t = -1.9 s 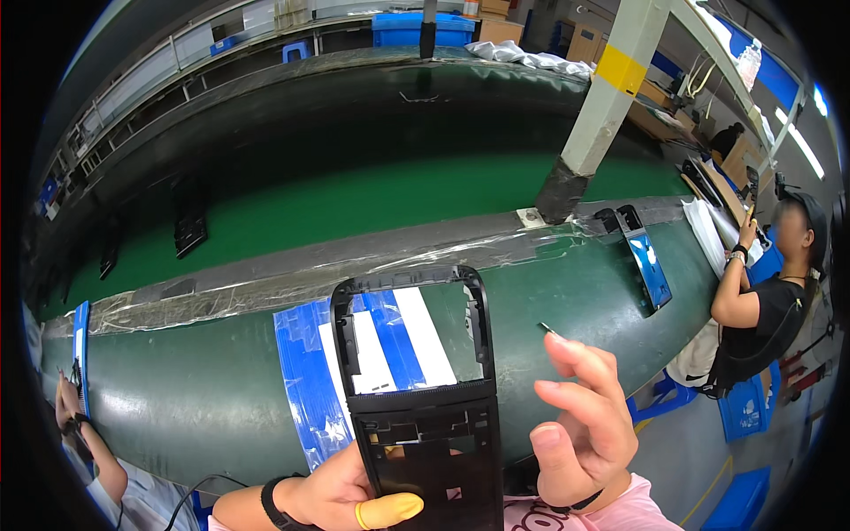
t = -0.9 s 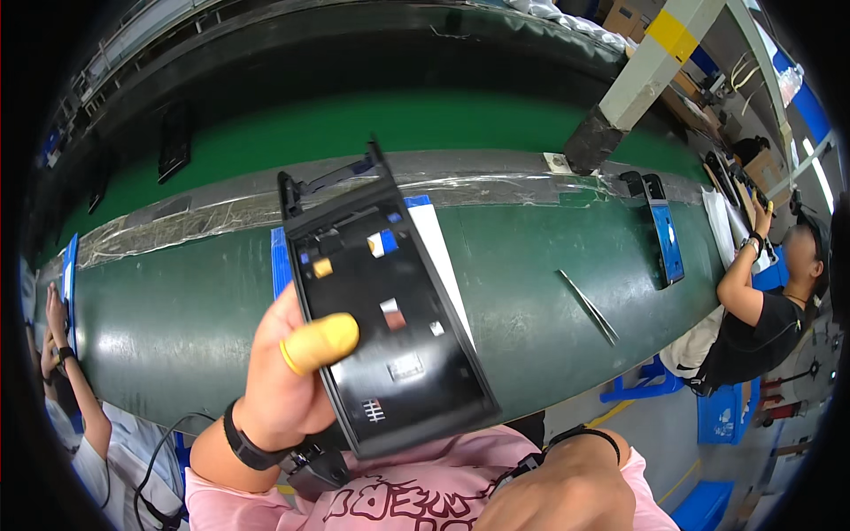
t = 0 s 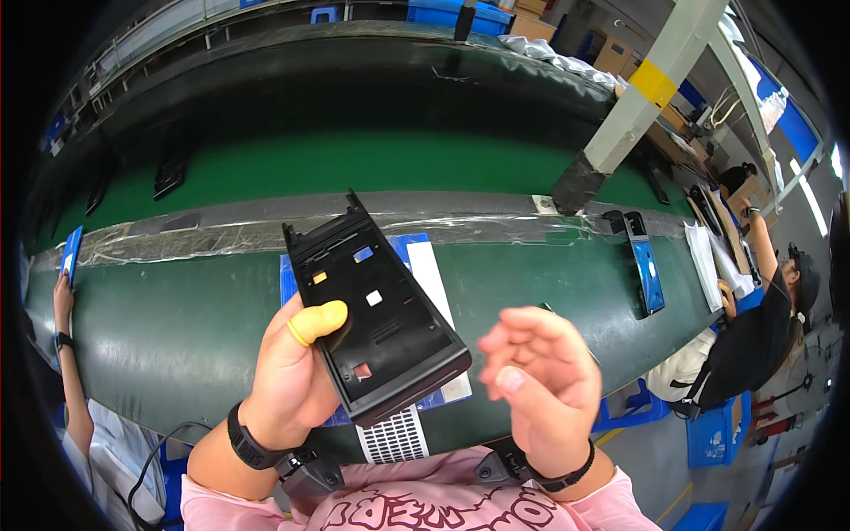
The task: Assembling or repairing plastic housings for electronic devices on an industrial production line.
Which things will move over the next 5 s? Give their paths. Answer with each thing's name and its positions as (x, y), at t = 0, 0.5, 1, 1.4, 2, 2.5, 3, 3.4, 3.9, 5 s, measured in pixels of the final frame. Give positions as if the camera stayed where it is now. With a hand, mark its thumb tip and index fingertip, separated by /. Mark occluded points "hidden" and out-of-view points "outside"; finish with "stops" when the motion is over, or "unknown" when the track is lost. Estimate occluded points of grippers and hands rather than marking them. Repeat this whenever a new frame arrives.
black plastic device housing: (375, 312) (425, 252) (308, 268) (246, 247) (270, 255) (270, 251) (276, 255) (287, 261) (301, 268) (332, 289)
metal tweezers: (550, 309) (550, 309) (550, 309) (541, 299) (422, 288) (442, 288) (440, 295) (431, 296) (429, 296) (314, 283)
left hand: (342, 307)/(370, 272) (315, 310)/(340, 252) (287, 307)/(281, 242) (187, 278)/(219, 244) (214, 251)/(253, 244) (220, 257)/(250, 242) (233, 259)/(256, 242) unknown
right hand: (505, 374)/(511, 314) (513, 400)/(527, 336) (562, 342)/(567, 311) (558, 346)/(551, 325) (426, 314)/(415, 307) (426, 312)/(416, 309) (432, 322)/(422, 314) (432, 321)/(434, 306) (438, 317)/(440, 304) (397, 335)/(399, 309)

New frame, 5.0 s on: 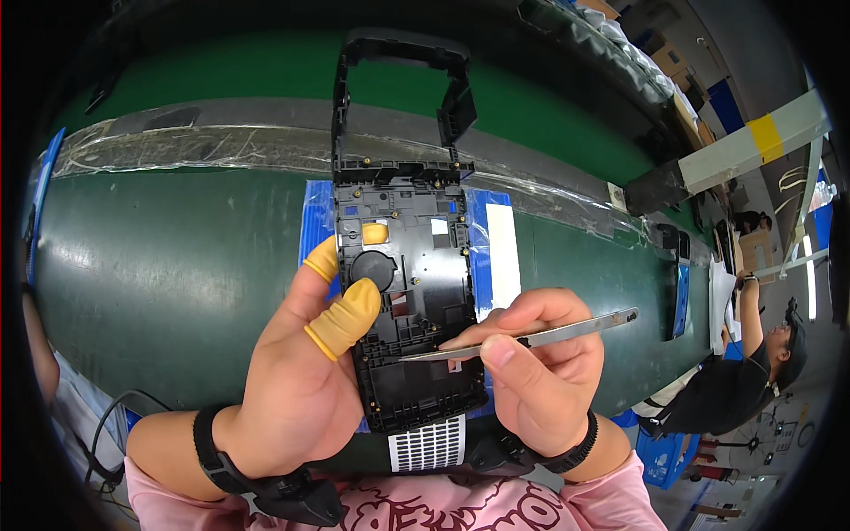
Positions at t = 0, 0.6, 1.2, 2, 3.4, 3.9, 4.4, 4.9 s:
black plastic device housing: (405, 263) (403, 261) (405, 257) (407, 245) (409, 257) (413, 259) (410, 255) (422, 257)
metal tweezers: (521, 341) (519, 339) (528, 341) (539, 400) (536, 375) (537, 375) (536, 372) (547, 356)
left hand: (364, 280)/(383, 234) (367, 280)/(384, 232) (382, 332)/(384, 220) (388, 375)/(363, 213) (368, 325)/(383, 220) (372, 319)/(391, 220) (367, 314)/(386, 218) (422, 391)/(391, 219)
right hand: (499, 352)/(506, 313) (493, 349)/(496, 316) (502, 345)/(505, 311) (488, 414)/(513, 382) (521, 384)/(540, 344) (510, 387)/(521, 349) (507, 384)/(518, 343) (519, 361)/(529, 321)

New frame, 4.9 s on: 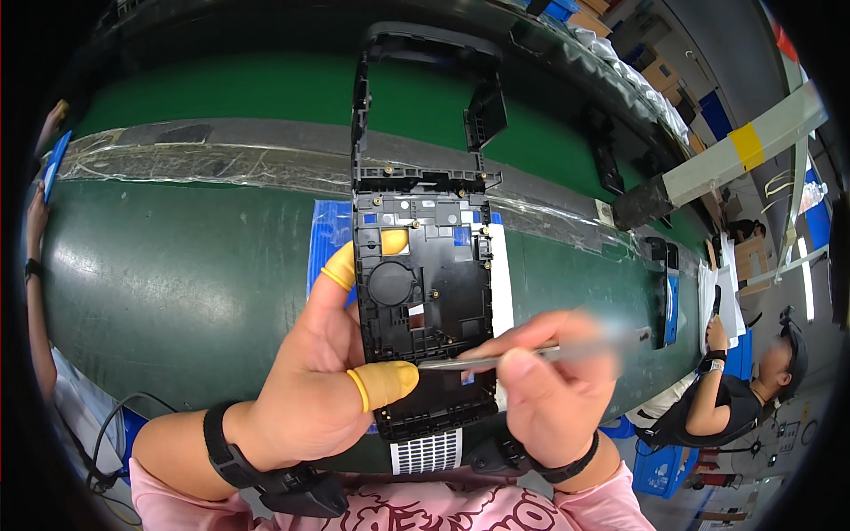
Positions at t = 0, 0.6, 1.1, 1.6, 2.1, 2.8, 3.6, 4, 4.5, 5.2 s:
black plastic device housing: (424, 268) (342, 224) (363, 238) (420, 263) (423, 277) (424, 275) (429, 279) (373, 77) hidden hidden
metal tweezers: (534, 354) (525, 330) (527, 332) (541, 357) (519, 333) (519, 332) (633, 329) (635, 399) (624, 406) (583, 374)
black plastic device housing: (607, 165) (607, 165) (607, 165) (607, 165) (607, 165) (607, 165) (607, 165) (607, 165) (562, 144) (374, 276)
left hand: (424, 384)/(396, 236) (308, 225)/(318, 175) (294, 221)/(340, 197) (343, 276)/(379, 238) (361, 291)/(397, 255) (365, 295)/(396, 255) (400, 327)/(391, 246) (367, 32)/(361, 30) (451, 74)/(440, 71) (262, 196)/(292, 201)
right hand: (509, 360)/(517, 324) (501, 332)/(505, 319) (506, 335)/(509, 321) (526, 368)/(532, 317) (503, 342)/(503, 298) (504, 339)/(502, 295) (630, 328)/(626, 302) (633, 394)/(628, 384) (611, 405)/(603, 392) (560, 380)/(553, 364)

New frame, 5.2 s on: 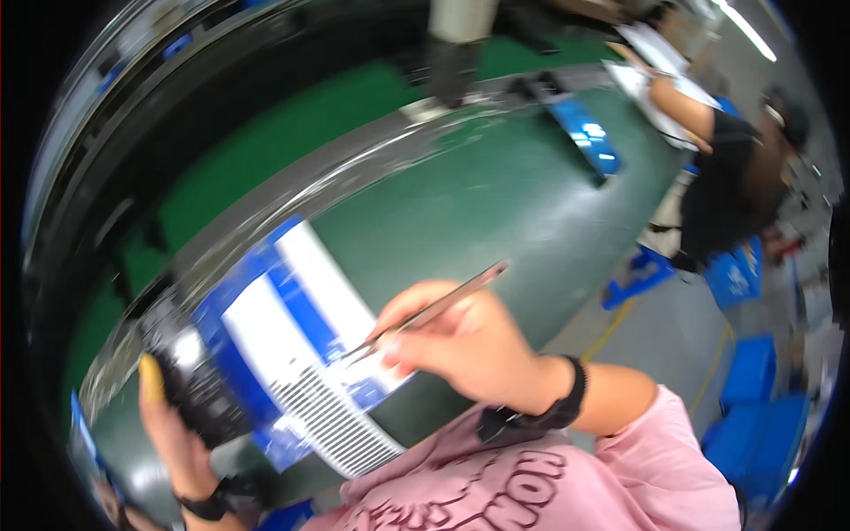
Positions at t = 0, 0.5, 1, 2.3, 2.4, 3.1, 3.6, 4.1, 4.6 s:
metal tweezers: (425, 313) (320, 308) (332, 304) (282, 363) (280, 360) (311, 337) (309, 332) (302, 356) (303, 354)
black plastic device housing: (190, 365) (148, 375) (162, 353) (173, 358) (170, 358) (143, 371) (135, 363) (183, 366) (175, 367)
left hand: (142, 360)/(163, 343) (123, 406)/(128, 369) (152, 380)/(157, 345) (241, 418)/(185, 344) (242, 420)/(182, 345) (125, 393)/(139, 360) (136, 383)/(130, 354) (208, 379)/(221, 346) (207, 384)/(219, 347)
right hand: (386, 342)/(376, 328) (304, 330)/(304, 315) (319, 327)/(312, 308) (272, 378)/(258, 351) (271, 375)/(257, 349) (292, 359)/(283, 347) (292, 355)/(282, 338) (289, 374)/(277, 353) (293, 373)/(280, 354)

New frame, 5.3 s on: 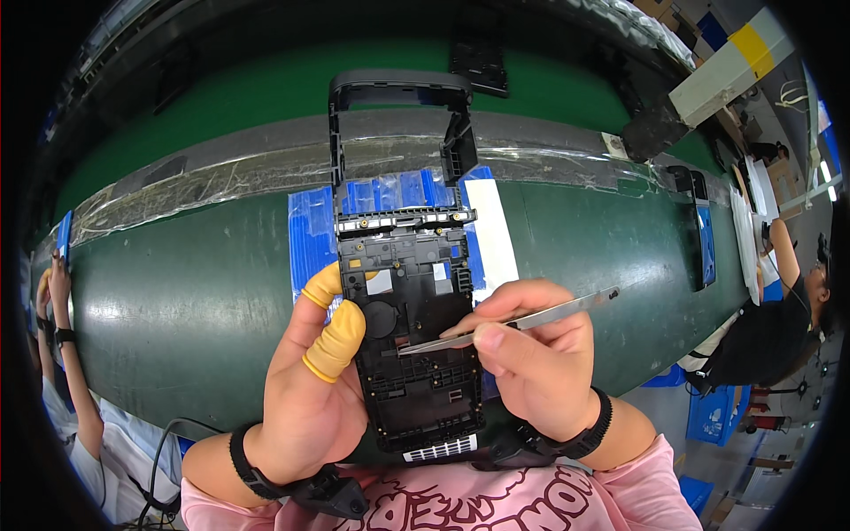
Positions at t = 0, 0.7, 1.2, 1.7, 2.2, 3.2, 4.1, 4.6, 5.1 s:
metal tweezers: (511, 325) (649, 316) (637, 366) (540, 312) (537, 298) (513, 312) (508, 312) (574, 270) (527, 301)
black plastic device housing: (408, 289) (320, 74) (249, 77) (142, 101) stops
black plastic device housing: (478, 60) (478, 60) (424, 59) (306, 207) (325, 315) (389, 250) (387, 255) (337, 223) (300, 234)
left hand: (343, 310)/(365, 259) (292, 32)/(292, 35) (404, 41)/(388, 45) (209, 193)/(228, 188) (270, 336)/(285, 296) (343, 294)/(350, 242) (342, 298)/(344, 249) (347, 329)/(275, 212) (206, 244)/(261, 208)
right hand: (481, 336)/(476, 306) (642, 312)/(638, 296) (621, 370)/(625, 349) (499, 327)/(501, 307) (499, 311)/(503, 295) (483, 327)/(476, 287) (477, 328)/(471, 288) (572, 271)/(571, 227) (498, 310)/(497, 289)

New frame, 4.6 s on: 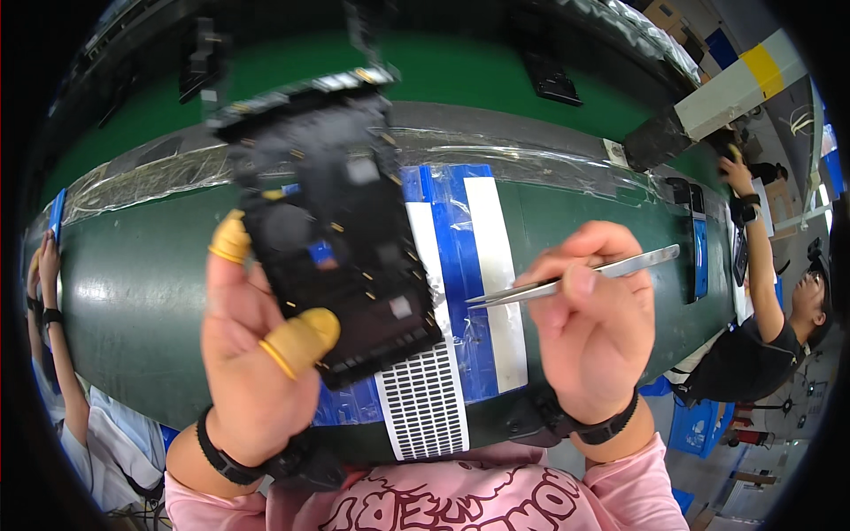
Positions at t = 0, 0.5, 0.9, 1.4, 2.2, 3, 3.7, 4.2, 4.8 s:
metal tweezers: (574, 279) (521, 306) (521, 309) (515, 294) (502, 296) (633, 265) (603, 252) (571, 317) (529, 307)
black plastic device housing: (329, 212) (291, 222) (293, 211) (372, 267) (380, 262) (412, 256) (273, 66) stops
black plastic device housing: (549, 72) (549, 72) (549, 72) (549, 72) (549, 72) (549, 72) (431, 48) (298, 60) (341, 253)
left hand: (333, 325)/(267, 198) (193, 227)/(252, 193) (228, 225)/(258, 179) (312, 268)/(334, 234) (318, 284)/(356, 241) (387, 298)/(367, 219) (418, 36)/(394, 44) outside (239, 222)/(262, 192)
right hand: (571, 279)/(573, 234) (490, 313)/(490, 291) (487, 316)/(483, 299) (487, 315)/(484, 270) (474, 310)/(466, 272) (638, 257)/(636, 238) (595, 248)/(587, 232) (532, 337)/(519, 320) (487, 319)/(491, 293)

